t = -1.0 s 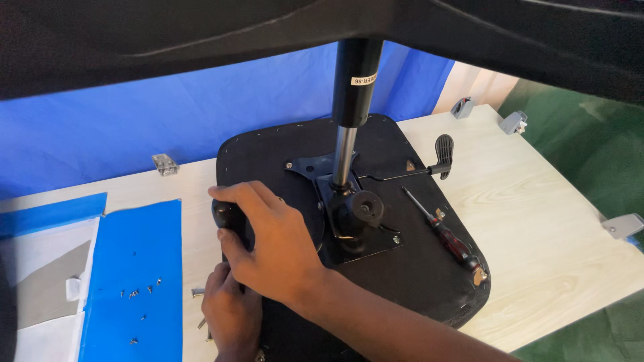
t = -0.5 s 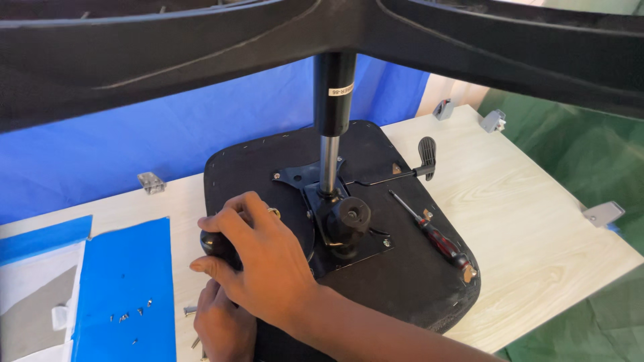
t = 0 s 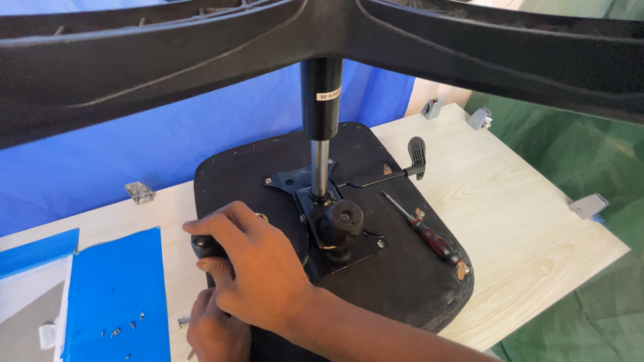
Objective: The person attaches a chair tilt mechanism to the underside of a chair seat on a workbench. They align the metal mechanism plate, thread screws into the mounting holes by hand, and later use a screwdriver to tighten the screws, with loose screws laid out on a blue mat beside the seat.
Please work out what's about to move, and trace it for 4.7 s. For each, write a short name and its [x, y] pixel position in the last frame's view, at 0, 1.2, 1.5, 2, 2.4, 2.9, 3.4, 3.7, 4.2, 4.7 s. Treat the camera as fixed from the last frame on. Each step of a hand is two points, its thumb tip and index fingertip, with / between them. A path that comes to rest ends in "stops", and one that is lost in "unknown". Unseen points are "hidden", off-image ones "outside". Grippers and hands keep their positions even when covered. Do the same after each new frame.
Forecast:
black-handled screwdriver: [212, 255] [211, 259] [211, 257] [211, 258] [211, 277] [208, 274] [214, 265] [212, 262] [213, 251] [218, 252]
right hand: [207, 266]/[193, 231] [197, 267]/[188, 233] [194, 270]/[196, 231] [207, 262]/[196, 230] [186, 298]/[194, 257] [190, 287]/[188, 257] [199, 274]/[196, 239] [197, 273]/[194, 242] [200, 260]/[191, 225] [198, 267]/[200, 222]

